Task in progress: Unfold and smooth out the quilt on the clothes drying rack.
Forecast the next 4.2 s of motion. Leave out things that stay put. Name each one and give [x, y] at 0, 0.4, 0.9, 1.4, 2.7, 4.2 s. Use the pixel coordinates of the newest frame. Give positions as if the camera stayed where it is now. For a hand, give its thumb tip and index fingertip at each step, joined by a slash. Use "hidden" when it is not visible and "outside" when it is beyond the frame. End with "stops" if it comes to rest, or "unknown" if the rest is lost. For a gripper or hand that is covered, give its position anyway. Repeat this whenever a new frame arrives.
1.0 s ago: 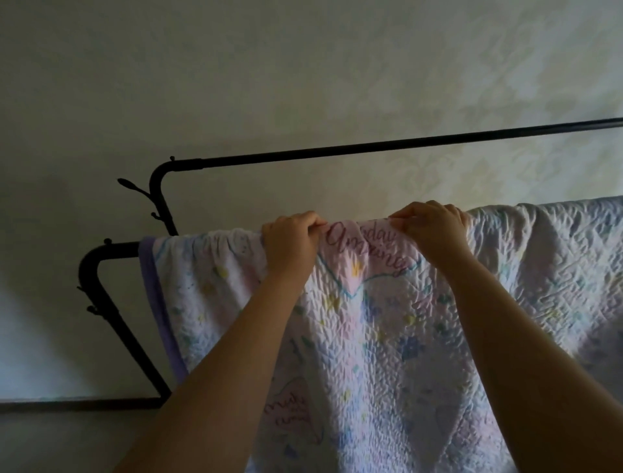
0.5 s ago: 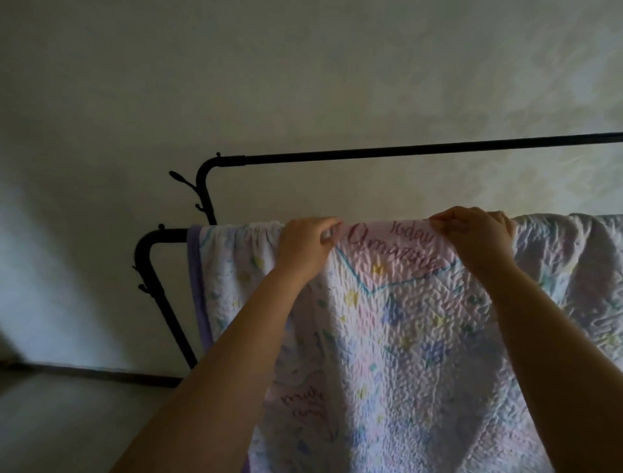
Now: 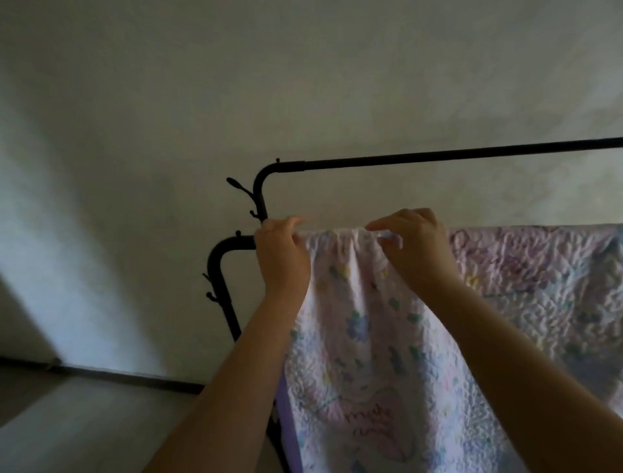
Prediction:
pastel quilt with purple trim: [594, 351] [462, 356] [449, 357] [432, 355] [601, 399] outside
left hand: [290, 236]/[298, 220] [281, 235]/[271, 246] [212, 229]/[209, 250] [208, 227]/[208, 241] [518, 241]/[522, 222] outside
right hand: [385, 240]/[371, 228] [295, 240]/[291, 229] [296, 245]/[303, 226] [302, 227]/[298, 229] outside/[612, 228] outside

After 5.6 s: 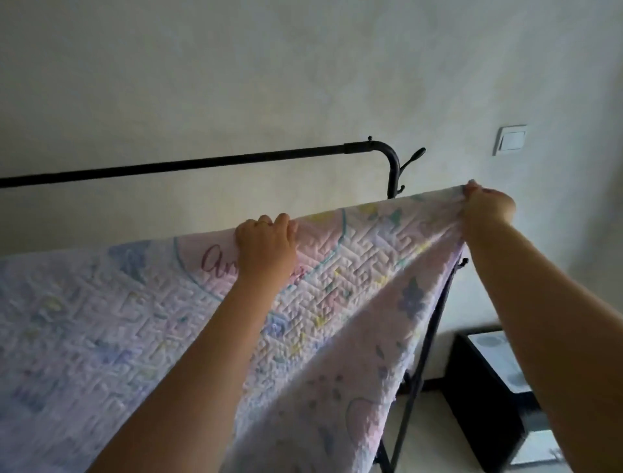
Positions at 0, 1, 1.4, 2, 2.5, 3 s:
pastel quilt with purple trim: [127, 361] [162, 348] [172, 349] [164, 367] [150, 378] [135, 393]
left hand: [292, 220]/[282, 224] [316, 200]/[313, 207] [367, 218]/[360, 210] [365, 231]/[360, 201] [358, 242]/[366, 201] [348, 257]/[360, 210]
right hand: [458, 188]/[459, 194] [464, 213]/[464, 236] [428, 283]/[436, 285] [442, 336]/[449, 346] [439, 329]/[438, 333] [429, 329]/[440, 318]

